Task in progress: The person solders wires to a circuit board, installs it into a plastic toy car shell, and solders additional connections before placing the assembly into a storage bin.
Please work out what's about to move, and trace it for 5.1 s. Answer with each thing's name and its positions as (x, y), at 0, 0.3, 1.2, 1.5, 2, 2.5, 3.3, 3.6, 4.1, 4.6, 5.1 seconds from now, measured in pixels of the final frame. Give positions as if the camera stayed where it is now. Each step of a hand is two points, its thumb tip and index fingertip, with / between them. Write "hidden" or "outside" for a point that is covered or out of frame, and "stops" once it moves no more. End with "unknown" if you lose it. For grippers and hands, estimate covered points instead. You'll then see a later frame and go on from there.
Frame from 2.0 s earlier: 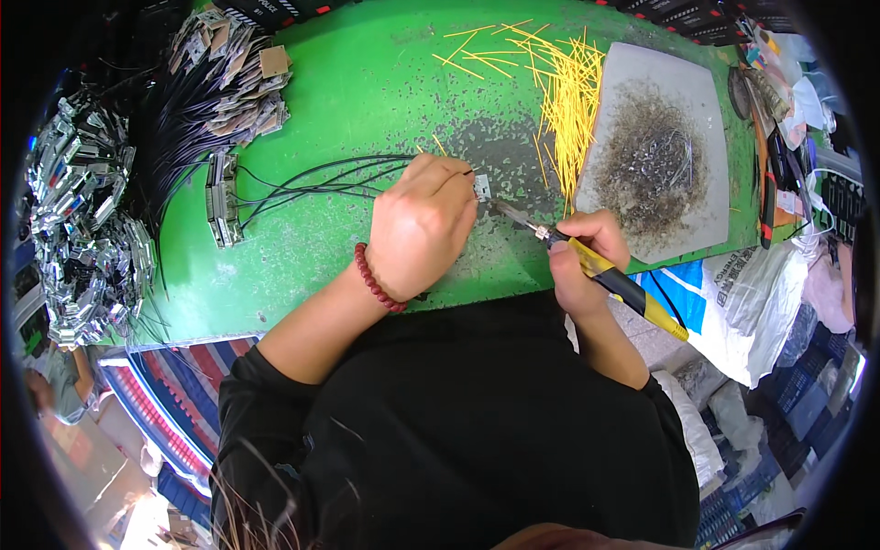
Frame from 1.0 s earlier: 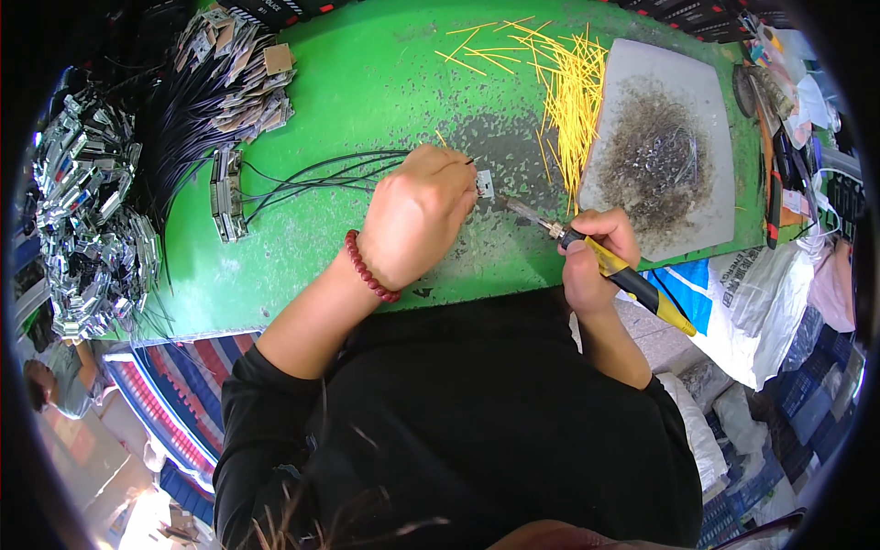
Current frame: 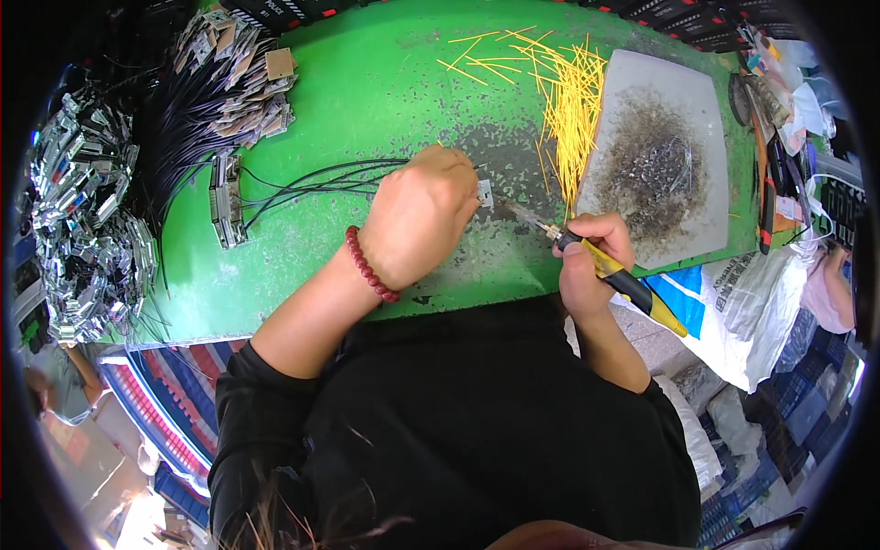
yellow and black soldering iron: (608, 269) (581, 251) (559, 234) (542, 229) (579, 245) (606, 274) (604, 276) (603, 275) (602, 273) (599, 270) (597, 264)
right hand: (563, 243)/(572, 231) (534, 203)/(532, 175) (506, 189)/(519, 156) (496, 188)/(500, 158) (539, 197)/(542, 155) (555, 245)/(569, 229) (554, 248)/(572, 234) (554, 248)/(570, 233) (552, 247)/(567, 233) (547, 245)/(562, 230) (539, 236)/(555, 222)

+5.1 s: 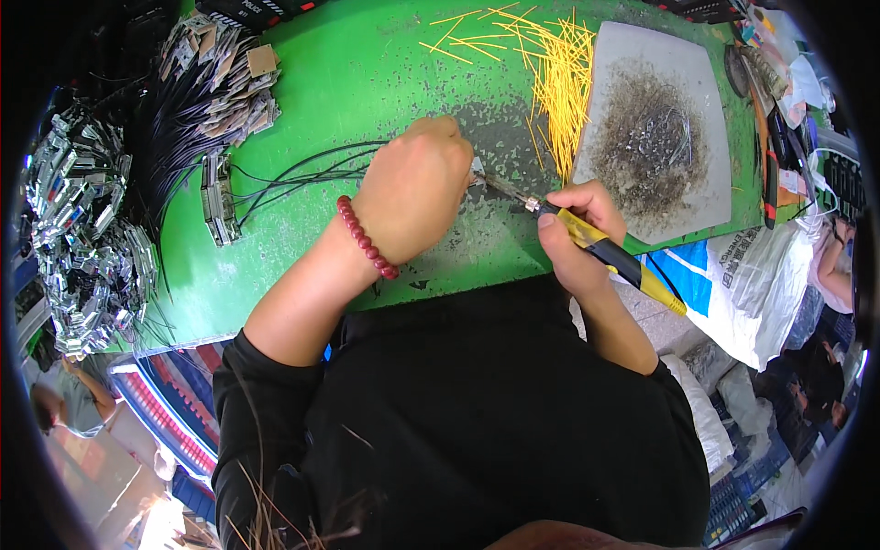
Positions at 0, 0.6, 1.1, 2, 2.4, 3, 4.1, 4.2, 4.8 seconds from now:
yellow and black soldering iron: (597, 243) (605, 264) (686, 259) (693, 248) (713, 252) (712, 251) (597, 247) stops
small circuit board: (476, 170) (470, 175) (448, 176) (446, 174) (465, 172) (467, 174) (476, 174) stops
left hand: (459, 174)/(450, 172) (456, 178)/(443, 176) (430, 182)/(420, 182) (430, 179)/(422, 177) (444, 178)/(439, 174) (448, 177)/(441, 176) (459, 180)/(451, 174) stops
right hand: (536, 217)/(552, 202) (552, 237)/(570, 222) (658, 210)/(668, 212) (667, 201)/(675, 202) (693, 211)/(699, 213) (695, 213)/(701, 216) (542, 221)/(560, 208) stops

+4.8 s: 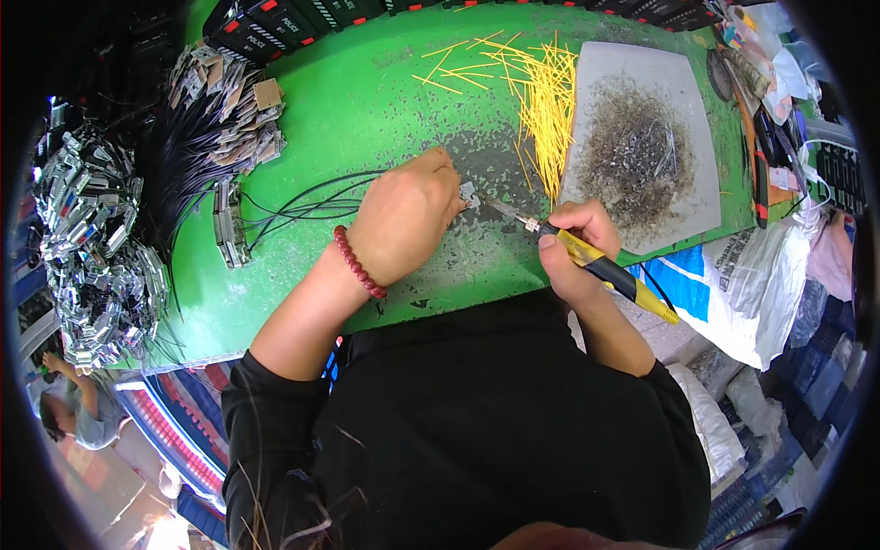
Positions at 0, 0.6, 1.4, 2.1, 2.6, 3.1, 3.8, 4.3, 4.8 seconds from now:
yellow and black soldering iron: (588, 258) (581, 259) (583, 244) (573, 218) (576, 219) (848, 282) (648, 148) (538, 62) (526, 218)
black toy car shell: hidden hidden hidden hidden hidden outside (495, 114) (431, 68) (426, 89)
right hand: (536, 238)/(555, 224) (525, 235)/(543, 224) (534, 215)/(553, 182) (541, 184)/(541, 169) (546, 185)/(549, 164) unknown

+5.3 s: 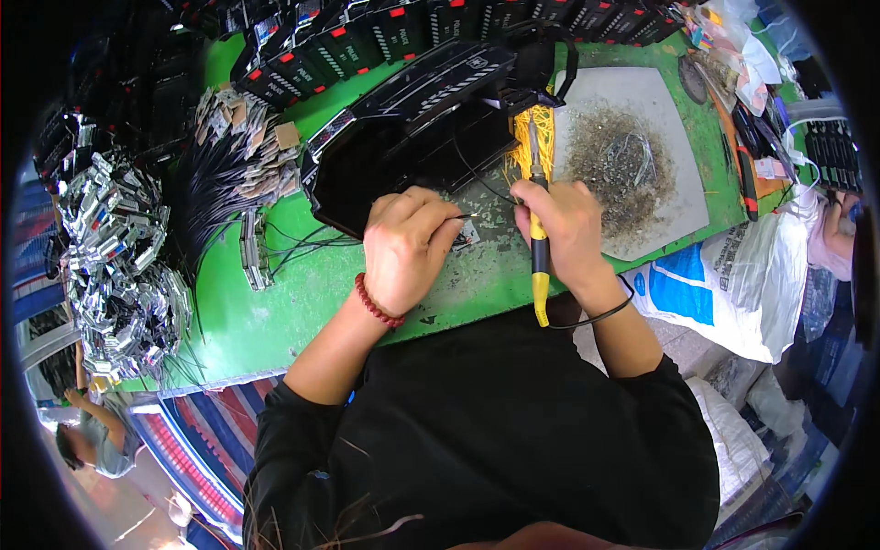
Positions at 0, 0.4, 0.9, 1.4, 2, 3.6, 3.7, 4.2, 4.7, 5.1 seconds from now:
yellow and black soldering iron: (538, 231) (522, 241) (529, 249) (537, 246) (547, 242) (538, 236) (543, 238) (520, 238) (565, 257) (502, 253)
left hand: (452, 221)/(451, 214) (457, 227)/(454, 221) (457, 223)/(451, 221) (453, 221)/(450, 219) (448, 216)/(444, 217) (455, 228)/(448, 226) stops
right hand: (524, 208)/(521, 190) (474, 223)/(479, 194) (483, 220)/(492, 204) (488, 218)/(495, 190) (491, 221)/(499, 195) (488, 207)/(497, 178) (495, 211)/(502, 181) (472, 221)/(477, 189) (516, 230)/(518, 210) (481, 245)/(469, 218)

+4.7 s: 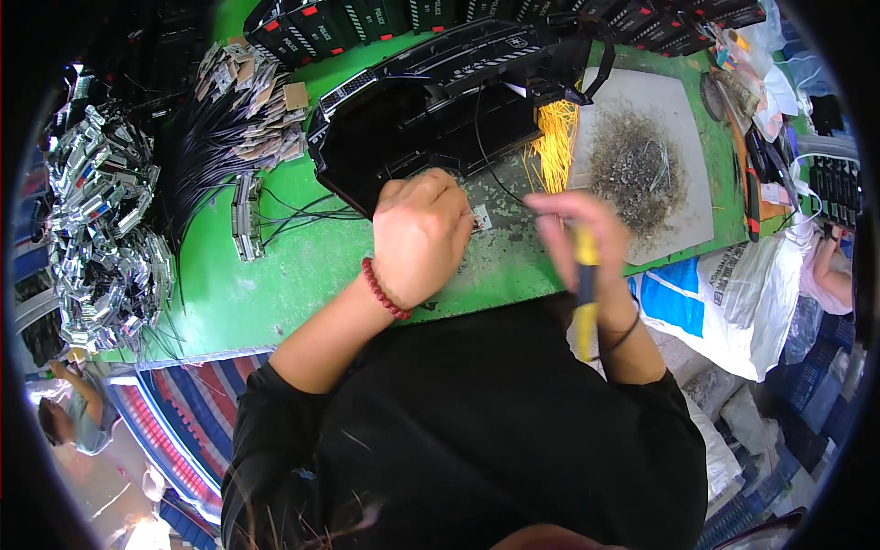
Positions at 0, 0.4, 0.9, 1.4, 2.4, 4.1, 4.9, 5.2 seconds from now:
yellow and black soldering iron: (586, 254) (517, 242) (503, 241) (609, 260) (710, 270) (591, 269) (581, 254) (560, 260)
right hand: (537, 220)/(544, 200) (495, 231)/(489, 201) (486, 226)/(481, 197) (572, 236)/(590, 182) (696, 242)/(697, 236) (544, 250)/(554, 236) (551, 248)/(570, 207) (527, 227)/(525, 216)

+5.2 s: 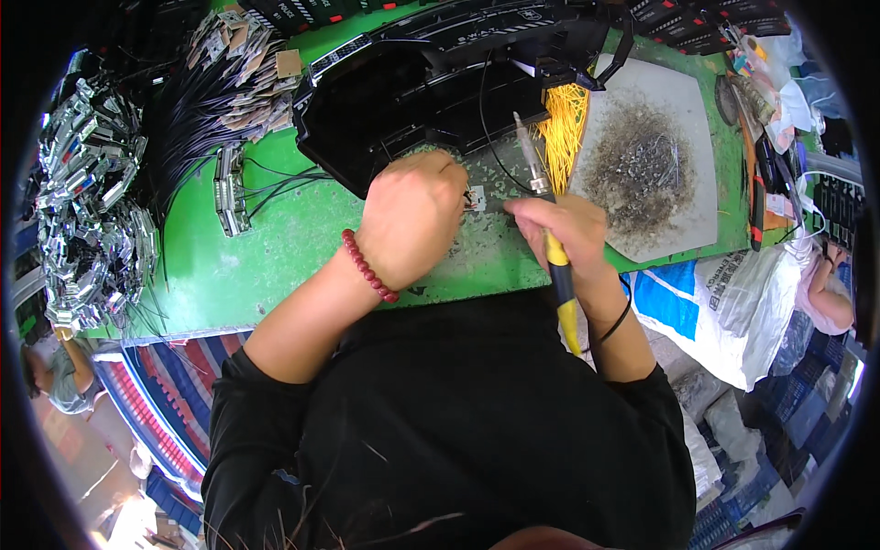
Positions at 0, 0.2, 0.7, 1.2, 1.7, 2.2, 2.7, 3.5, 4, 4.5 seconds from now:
yellow and black soldering iron: (555, 250) (524, 242) (513, 256) (577, 264) (588, 270) (588, 271) (584, 255) (538, 206) (609, 263) (589, 257)
left hand: (456, 193)/(451, 189) (451, 193)/(450, 192) (453, 204)/(454, 199) (457, 200)/(458, 200) (458, 208)/(456, 207) (455, 205)/(457, 202) (455, 193)/(455, 192) (471, 199)/(463, 195) (483, 202)/(500, 185) (507, 222)/(506, 214)
right hand: (522, 213)/(521, 201) (512, 230)/(493, 225) (503, 243)/(482, 233) (539, 256)/(561, 187) (533, 240)/(548, 230) (539, 241)/(555, 230) (540, 212)/(547, 183) (516, 173)/(521, 150) (566, 230)/(595, 202) (534, 219)/(567, 180)

